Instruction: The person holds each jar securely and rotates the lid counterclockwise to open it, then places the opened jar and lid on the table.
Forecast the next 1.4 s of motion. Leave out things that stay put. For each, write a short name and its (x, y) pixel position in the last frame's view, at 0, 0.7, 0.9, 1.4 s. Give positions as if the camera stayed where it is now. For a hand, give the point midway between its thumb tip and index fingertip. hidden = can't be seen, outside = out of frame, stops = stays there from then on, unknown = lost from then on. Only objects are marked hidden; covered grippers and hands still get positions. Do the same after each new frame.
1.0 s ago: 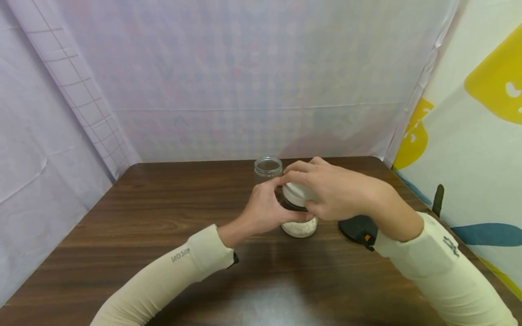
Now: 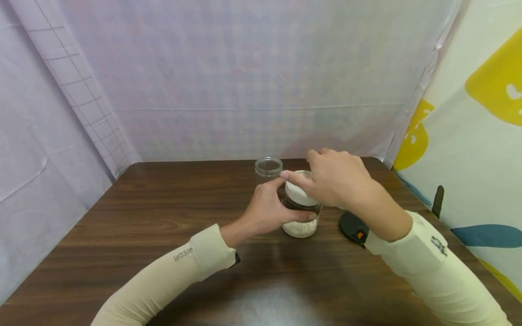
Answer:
right hand: (296, 171) (290, 186) (289, 187) (292, 191)

